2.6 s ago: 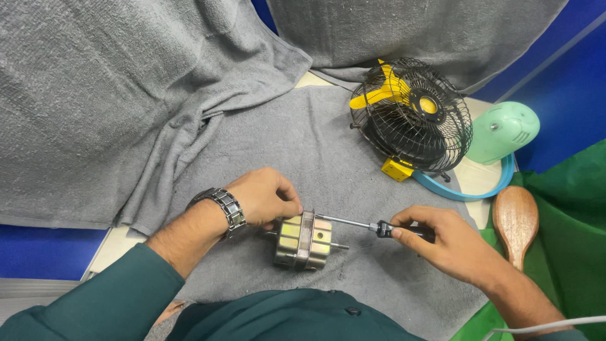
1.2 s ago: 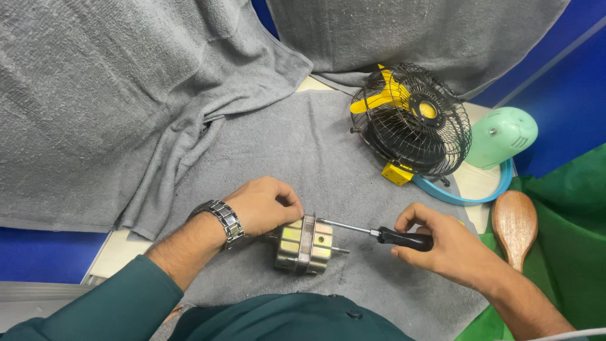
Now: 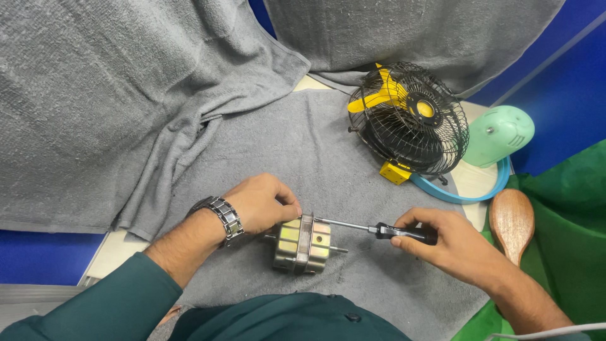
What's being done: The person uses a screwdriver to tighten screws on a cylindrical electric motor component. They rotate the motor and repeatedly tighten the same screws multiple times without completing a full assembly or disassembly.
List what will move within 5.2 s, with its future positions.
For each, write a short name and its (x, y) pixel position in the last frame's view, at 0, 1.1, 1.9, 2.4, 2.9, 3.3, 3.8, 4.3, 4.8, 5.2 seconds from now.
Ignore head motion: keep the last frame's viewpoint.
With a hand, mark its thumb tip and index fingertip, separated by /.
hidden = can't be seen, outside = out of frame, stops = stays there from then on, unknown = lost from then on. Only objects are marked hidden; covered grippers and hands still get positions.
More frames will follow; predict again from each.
left hand: (300, 212)/(297, 210) (297, 220)/(295, 218) (292, 214)/(292, 210) (294, 220)/(292, 216) (293, 219)/(295, 214) (291, 219)/(290, 216) (292, 218)/(294, 214) (310, 248)/(299, 216) (295, 217)/(294, 213) (296, 211)/(292, 209)
right hand: (393, 244)/(398, 234) (394, 239)/(395, 231) (392, 243)/(396, 231) (392, 243)/(391, 227) (398, 227)/(398, 244) (392, 250)/(388, 239) (390, 250)/(385, 230) stops

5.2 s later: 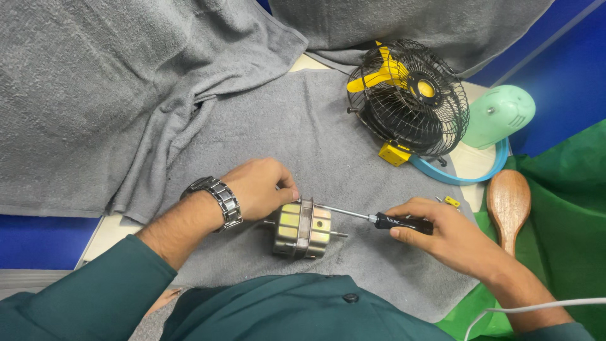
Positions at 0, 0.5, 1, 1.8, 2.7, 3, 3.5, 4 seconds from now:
left hand: (296, 194)/(292, 193) (294, 196)/(294, 194) (297, 212)/(296, 196) (297, 220)/(299, 199) (292, 200)/(292, 197) stops
right hand: (390, 234)/(384, 217) (389, 235)/(382, 219) (388, 234)/(382, 213) (388, 236)/(381, 217) (384, 226)/(379, 218) (385, 225)/(378, 218) (385, 220)/(380, 226) (390, 230)/(390, 224)

